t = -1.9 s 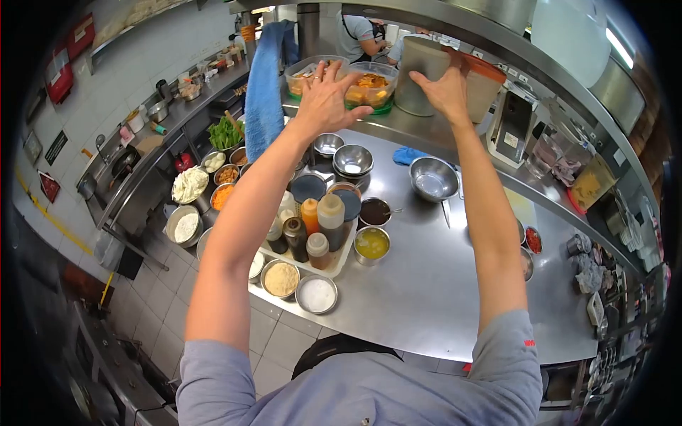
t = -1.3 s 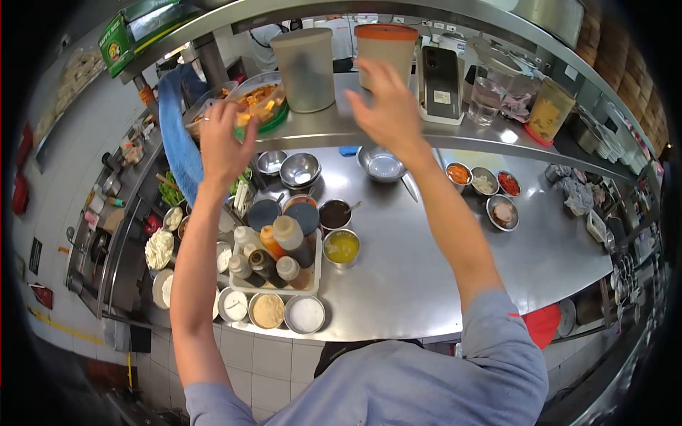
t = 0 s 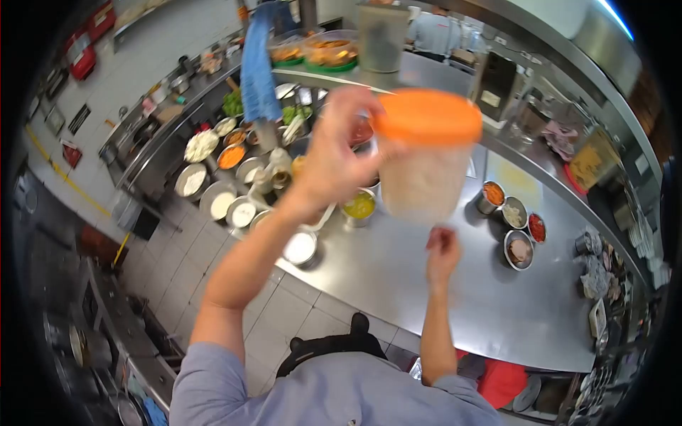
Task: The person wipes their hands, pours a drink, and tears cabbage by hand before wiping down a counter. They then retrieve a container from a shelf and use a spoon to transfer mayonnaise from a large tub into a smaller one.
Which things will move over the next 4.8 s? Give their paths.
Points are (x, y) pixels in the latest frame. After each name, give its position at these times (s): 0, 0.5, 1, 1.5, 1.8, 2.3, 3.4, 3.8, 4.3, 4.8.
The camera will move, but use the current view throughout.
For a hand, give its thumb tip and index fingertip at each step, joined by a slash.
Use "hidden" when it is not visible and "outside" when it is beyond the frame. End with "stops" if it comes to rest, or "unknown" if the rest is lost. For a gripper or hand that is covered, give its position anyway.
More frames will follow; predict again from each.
small translucent plastic mayonnaise container: (424, 170) (368, 274) (385, 264) stops
round orange lid: (426, 116) (379, 272) (390, 255) stops
left hand: (403, 150)/(382, 114) (349, 297)/(349, 281) (197, 280)/(198, 280) (155, 338)/(156, 340) (154, 304)/(155, 307) (158, 164)/(158, 166) (261, 69)/(261, 71) (309, 57)/(308, 57) (308, 74)/(309, 75) (400, 82)/(398, 81)
right hand: (432, 233)/(431, 235) (311, 348)/(315, 343) (252, 329)/(260, 341) (194, 249)/(197, 251) (168, 230)/(166, 234) (172, 169)/(169, 167) (253, 59)/(252, 58) (296, 49)/(295, 50) (366, 32)/(366, 33) (405, 75)/(402, 76)

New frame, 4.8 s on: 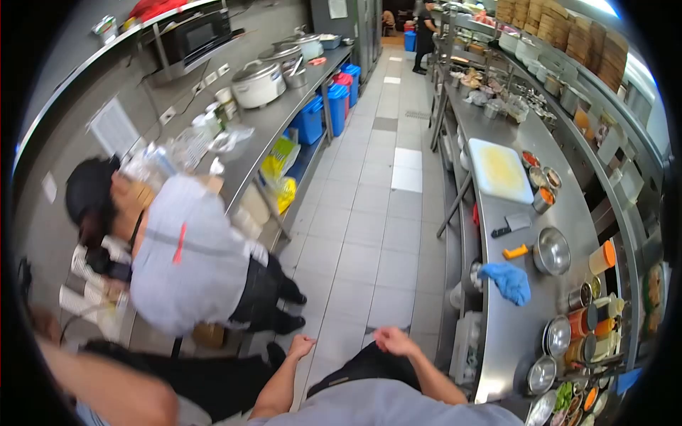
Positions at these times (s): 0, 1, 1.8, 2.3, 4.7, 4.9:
left hand: (314, 342)/(310, 346) (320, 170)/(319, 175) (305, 88)/(304, 90) (298, 89)/(298, 92) stops
right hand: (375, 335)/(376, 341) (365, 124)/(368, 127) (324, 32)/(324, 31) outside outside outside

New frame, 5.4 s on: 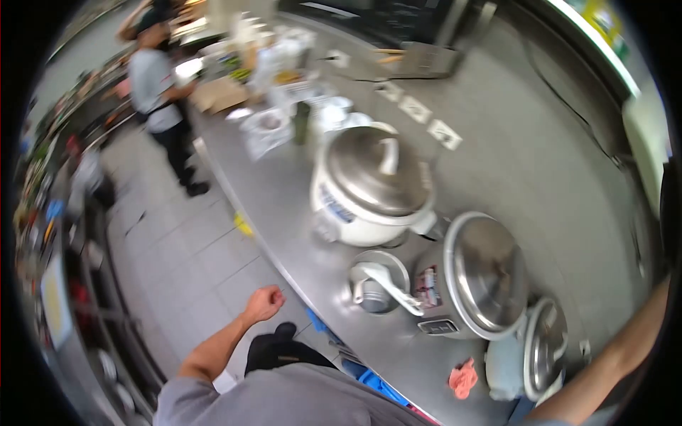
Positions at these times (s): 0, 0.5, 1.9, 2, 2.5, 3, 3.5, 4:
large mayonnaise tub: (650, 144) (307, 292) (89, 157) (89, 150) (99, 119) (103, 98) (93, 92) (67, 110)
round blue tub lid: (629, 112) (341, 215) (88, 151) (89, 144) (100, 115) (103, 96) (93, 91) (65, 111)
left hand: (283, 299)/(276, 300) (244, 385)/(238, 385) (96, 252)/(98, 258) (87, 241)/(89, 246) (93, 115)/(97, 119) (98, 95)/(98, 98) (88, 93)/(87, 96) (62, 111)/(61, 115)

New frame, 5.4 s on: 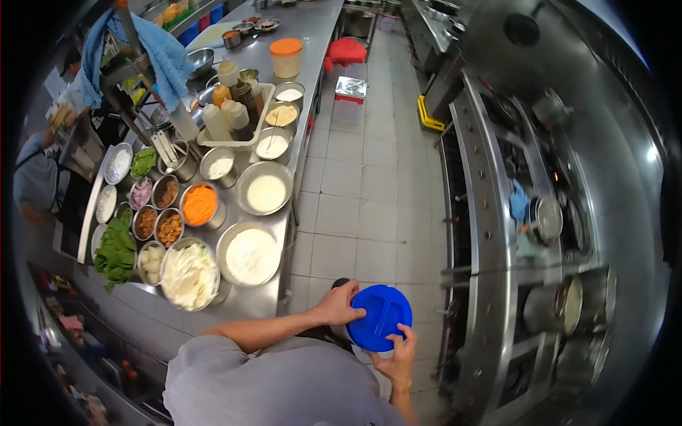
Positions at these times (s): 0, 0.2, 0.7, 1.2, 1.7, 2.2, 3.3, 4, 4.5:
small translucent plastic mayonnaise container: (286, 63) (286, 63) (286, 63) (286, 63) (287, 59) (299, 49) (307, 50) (297, 51) (299, 48)
round orange lid: (286, 47) (286, 47) (286, 47) (286, 47) (287, 47) (293, 40) (298, 45) (286, 53) (292, 80)
large mayonnaise tub: (373, 326) (408, 279) (409, 141) (343, 56) (300, 38) (290, 34) stops
round blue tub lid: (378, 317) (414, 263) (410, 124) (343, 43) (300, 25) (289, 21) stops
left hand: (361, 312)/(356, 297) (402, 257)/(393, 241) (398, 123)/(389, 117) (335, 42)/(326, 45) (304, 46)/(280, 38) (311, 36)/(282, 32) (309, 34)/(281, 41) (279, 42)/(273, 49) (291, 75)/(290, 86)
right hand: (369, 345)/(390, 335) (401, 297)/(422, 284) (416, 145)/(425, 131) (356, 51)/(358, 39) (311, 30)/(311, 21) (317, 34)/(302, 41) (321, 56)/(300, 45) (315, 55)/(300, 44) (310, 34)/(307, 33)

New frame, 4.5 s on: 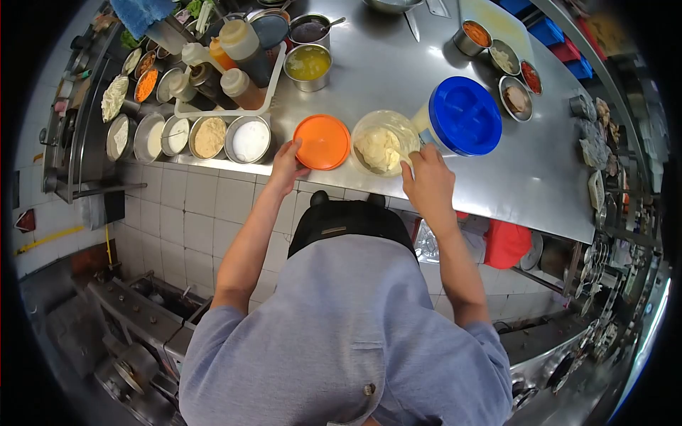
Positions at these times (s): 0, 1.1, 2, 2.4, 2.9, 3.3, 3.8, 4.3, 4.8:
large mayonnaise tub: (445, 126) (445, 126) (453, 137) (448, 137) (458, 145) (480, 197) (492, 208) (504, 212) (493, 177)
round blue tub lid: (466, 116) (466, 116) (471, 119) (460, 115) (481, 134) (511, 195) (516, 206) (530, 211) (515, 150)
left hand: (299, 138)/(301, 141) (311, 160)/(307, 147) (470, 123)/(479, 123) (460, 122)/(466, 117) (499, 150)/(494, 134) (514, 205)/(521, 203) (523, 231)/(527, 219) (539, 241)/(541, 225) (538, 145)/(527, 127)
right hand: (406, 166)/(412, 160) (416, 186)/(419, 190) (442, 166)/(492, 144) (442, 155)/(486, 128) (494, 171)/(462, 156) (508, 197)/(489, 178) (504, 196)/(486, 177) (513, 201)/(501, 178) (503, 190)/(487, 168)

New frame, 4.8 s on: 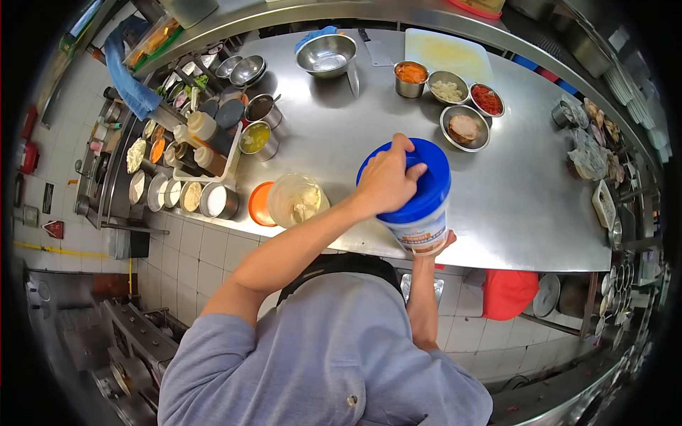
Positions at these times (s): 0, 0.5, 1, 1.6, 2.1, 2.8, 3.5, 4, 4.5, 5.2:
small translucent plastic mayonnaise container: (297, 201) (297, 201) (297, 201) (297, 201) (297, 201) (297, 201) (297, 201) (297, 201) (296, 201) (305, 219)
large mayonnaise tub: (416, 216) (411, 216) (397, 202) (397, 188) stops
round blue tub lid: (404, 179) (411, 202) (395, 186) (299, 120) (237, 237) (268, 167) (292, 164) stops
cream plastic spoon: hidden hidden hidden hidden (295, 217) (306, 204) (374, 193) (405, 193) (409, 192) (411, 204)
left hand: (421, 165)/(406, 150) (424, 218)/(427, 204) (391, 189)/(399, 187) (303, 113)/(282, 122) (240, 234)/(232, 238) (275, 165)/(269, 156) (306, 144)/(304, 143) (273, 207)/(262, 195) (278, 213)/(274, 208) (282, 232)/(277, 217)
right hand: (450, 230)/(432, 210) (394, 247)/(414, 209) (374, 225)/(412, 199) (385, 226)/(418, 197) (298, 239)/(298, 216) (321, 234)/(326, 231) (402, 233)/(398, 230) (430, 198)/(429, 196) (420, 183)/(424, 189) (446, 192)/(450, 201)

